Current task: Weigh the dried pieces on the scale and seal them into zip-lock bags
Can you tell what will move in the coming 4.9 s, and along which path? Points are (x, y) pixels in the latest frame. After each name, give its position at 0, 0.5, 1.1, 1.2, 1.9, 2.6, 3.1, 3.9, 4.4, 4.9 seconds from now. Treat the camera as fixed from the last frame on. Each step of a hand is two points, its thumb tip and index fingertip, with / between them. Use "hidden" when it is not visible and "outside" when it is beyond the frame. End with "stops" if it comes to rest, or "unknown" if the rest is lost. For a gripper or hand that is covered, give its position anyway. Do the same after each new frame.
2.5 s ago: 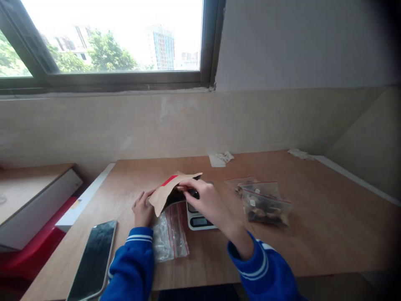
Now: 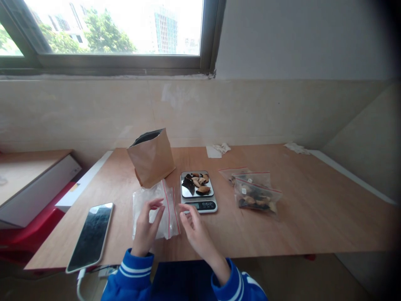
clear zip-lock bag with red seal: (157, 207) (157, 203) (164, 181) (165, 179) (166, 183) (167, 188) (166, 186) (158, 186) (162, 187) (160, 189)
tan and black dried peel piece: (203, 191) (203, 191) (203, 191) (202, 190) (179, 178) (173, 187) (170, 192) hidden hidden hidden
bunch of pale dried peel pieces: (199, 180) (199, 180) (199, 180) (199, 180) (199, 180) (199, 180) (200, 173) (165, 190) stops
bunch of dark dried peel pieces: (188, 184) (188, 184) (188, 184) (188, 184) (188, 184) (188, 184) (188, 184) (188, 184) (189, 180) (193, 175)
left hand: (163, 209)/(162, 200) (168, 211)/(165, 193) (156, 187)/(156, 183) (155, 185)/(156, 182) (159, 192)/(154, 188) (170, 187)/(169, 180) (158, 187)/(160, 179) (150, 188)/(156, 180) (147, 187)/(155, 180) (146, 187)/(154, 180)
right hand: (182, 214)/(178, 207) (167, 206)/(168, 210) (207, 190)/(207, 182) (207, 191)/(208, 181) (194, 173)/(191, 164) (196, 184)/(198, 176) (198, 177)/(200, 166) (163, 190)/(164, 166) (187, 183)/(188, 176) (192, 175)/(191, 173)

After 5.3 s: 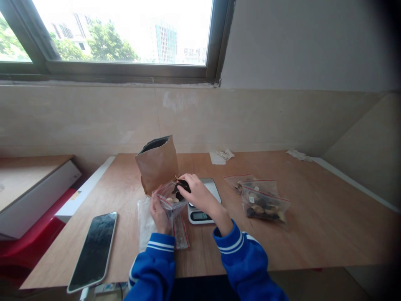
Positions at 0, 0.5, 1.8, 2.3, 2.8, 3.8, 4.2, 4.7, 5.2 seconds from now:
clear zip-lock bag with red seal: (171, 199) (169, 199) (169, 200) (183, 199) (199, 225) (202, 231) (206, 226) (214, 230) (215, 228)
bunch of pale dried peel pieces: (170, 201) (169, 197) (167, 197) (178, 198) (192, 221) (195, 228) (202, 226) (213, 229) (211, 226)
bunch of dark dried peel pieces: (182, 186) (174, 184) (172, 198) (184, 202) (203, 243) (210, 246) hidden hidden hidden
left hand: (155, 195)/(161, 187) (155, 193)/(163, 186) (148, 197)/(154, 185) (165, 207)/(169, 187) (184, 202)/(185, 202) (183, 215)/(178, 221) (185, 214)/(185, 208) (191, 210)/(193, 208) (196, 208)/(196, 207)
right hand: (180, 186)/(178, 183) (170, 185)/(170, 178) (177, 211)/(188, 197) (191, 214)/(198, 197) (219, 216)/(206, 212) (224, 215)/(215, 213) (228, 213)/(219, 215) (241, 212)/(232, 214) (241, 213)/(228, 211)

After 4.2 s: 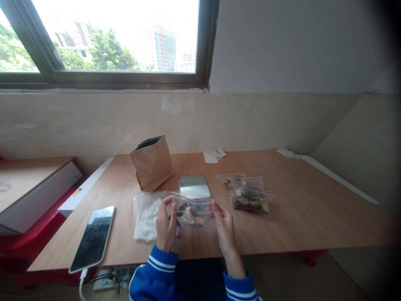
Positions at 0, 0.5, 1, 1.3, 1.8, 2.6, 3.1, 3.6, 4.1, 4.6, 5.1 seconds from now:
clear zip-lock bag with red seal: (193, 215) (200, 217) (201, 216) (204, 217) (201, 217) (204, 216) (203, 217) (200, 217) (199, 217) (198, 219) (198, 221)
bunch of pale dried peel pieces: (189, 215) (199, 217) (198, 215) (201, 219) (199, 219) (204, 219) (202, 220) (200, 220) (199, 220) (197, 220) (197, 225)
left hand: (174, 204)/(175, 199) (179, 200)/(182, 199) (184, 199)/(185, 198) (183, 204)/(184, 204) (181, 204)/(181, 204) (187, 209)/(188, 208) (186, 209)/(185, 209) (188, 208)/(188, 208) (186, 208)/(187, 207) (188, 209)/(189, 208) (190, 211)/(189, 207)
right hand: (212, 202)/(206, 206) (225, 201)/(218, 205) (225, 204)/(215, 204) (228, 204)/(220, 207) (224, 205)/(219, 205) (224, 206)/(225, 204) (223, 206)/(223, 204) (217, 206)/(212, 206) (214, 206)/(210, 205) (209, 209)/(206, 206) (206, 212)/(203, 205)

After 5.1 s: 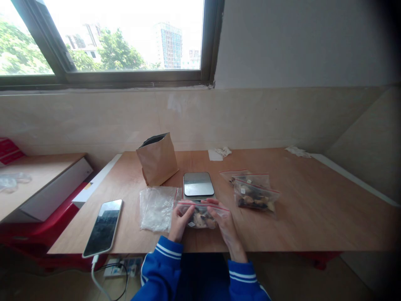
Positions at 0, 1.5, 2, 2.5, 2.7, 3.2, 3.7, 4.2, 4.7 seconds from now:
clear zip-lock bag with red seal: (200, 217) (199, 217) (198, 218) (198, 219) (197, 217) (197, 217) (217, 216) (259, 215) (260, 205)
bunch of pale dried peel pieces: (200, 220) (198, 221) (198, 222) (198, 223) (197, 221) (195, 221) (219, 219) (260, 217) hidden
left hand: (193, 207)/(193, 203) (197, 209)/(198, 208) (195, 208)/(195, 209) (198, 210)/(197, 209) (195, 207)/(195, 209) (182, 200)/(188, 205) (188, 197)/(195, 193) (156, 184)/(130, 176) (157, 182)/(150, 173)
right hand: (209, 208)/(206, 201) (207, 209)/(203, 207) (203, 208)/(201, 208) (201, 208)/(199, 209) (200, 207)/(197, 208) (219, 202)/(199, 204) (244, 200)/(233, 200) (281, 197)/(294, 198) (252, 202)/(260, 193)

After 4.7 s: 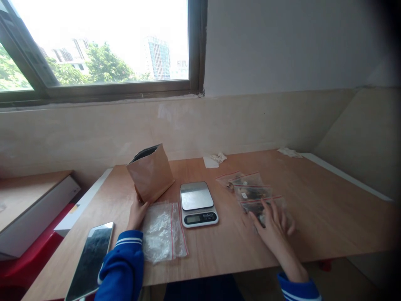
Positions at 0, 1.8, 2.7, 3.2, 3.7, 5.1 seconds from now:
brown paper pouch: (151, 173) (167, 201) (160, 187) (158, 181) (149, 175) (149, 175)
handful of brown dried peel pieces: hidden hidden (173, 185) (200, 164) (194, 187) (196, 190)
left hand: (152, 198)/(144, 188) (149, 201)/(150, 195) (147, 205)/(148, 195) (147, 203)/(147, 197) (150, 199)/(146, 201) (150, 199)/(146, 199)
right hand: (254, 212)/(260, 201) (167, 211)/(155, 206) (174, 182)/(164, 180) (203, 159)/(198, 156) (197, 189)/(192, 184) (211, 196)/(208, 192)

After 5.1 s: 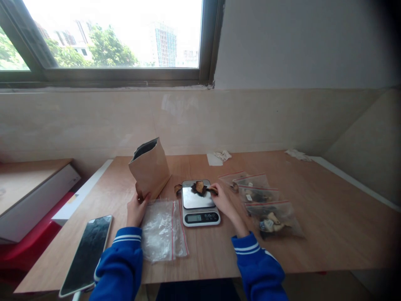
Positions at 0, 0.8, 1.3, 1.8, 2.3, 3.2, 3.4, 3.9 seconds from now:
tan and black dried peel piece: hidden hidden (196, 243) (195, 241) (197, 197) (194, 201) stops
curled brown dried peel piece: (178, 189) (178, 189) (178, 189) (178, 189) (178, 189) (191, 177) (188, 185) (187, 190)
right hand: (213, 195)/(210, 190) (197, 191)/(198, 180) (204, 198)/(208, 196) (197, 245)/(193, 236) (198, 199)/(197, 198) (189, 182)/(189, 173) (190, 189)/(187, 180) (199, 165)/(190, 157)

